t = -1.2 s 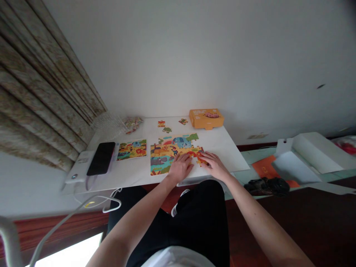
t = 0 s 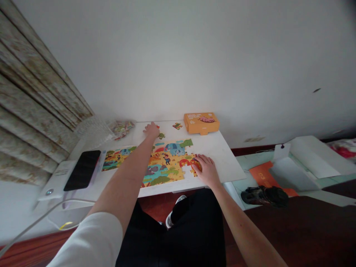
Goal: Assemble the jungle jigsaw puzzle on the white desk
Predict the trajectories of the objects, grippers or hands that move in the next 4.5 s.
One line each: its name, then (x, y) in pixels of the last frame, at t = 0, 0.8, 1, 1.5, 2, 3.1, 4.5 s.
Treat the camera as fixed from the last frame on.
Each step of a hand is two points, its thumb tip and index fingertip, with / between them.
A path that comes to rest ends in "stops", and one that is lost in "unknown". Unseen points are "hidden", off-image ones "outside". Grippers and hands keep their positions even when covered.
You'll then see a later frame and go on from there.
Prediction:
red and yellow jigsaw piece: (157, 128) (177, 128) (190, 153) (183, 176) (184, 177) (182, 177) hidden
left hand: (159, 130)/(154, 125) (177, 131)/(177, 130) (186, 150)/(186, 149) (181, 169)/(182, 167) (183, 172)/(185, 170) (182, 179)/(183, 170) (185, 180)/(188, 173)
right hand: (194, 164)/(194, 159) (194, 164)/(194, 158) (198, 163)/(197, 156) (188, 179)/(185, 167) (189, 179)/(184, 172) (189, 177)/(184, 172) (173, 135)/(174, 129)

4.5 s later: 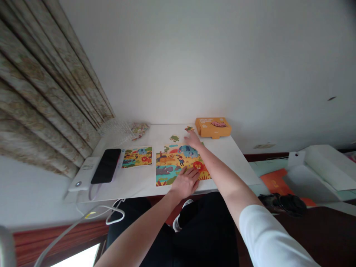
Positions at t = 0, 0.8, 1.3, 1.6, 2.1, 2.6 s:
green and brown jigsaw piece: (189, 129) (191, 139) (200, 162) (200, 161) (198, 163) (206, 156)
left hand: (199, 181)/(201, 175) (197, 180)/(200, 177) (198, 161)/(196, 157) (198, 161)/(194, 161) (196, 163)/(193, 165) (195, 174)/(193, 163)
right hand: (186, 137)/(186, 132) (191, 139)/(193, 137) (200, 164)/(200, 160) (200, 166)/(204, 156) (200, 170)/(199, 159) (207, 160)/(206, 155)

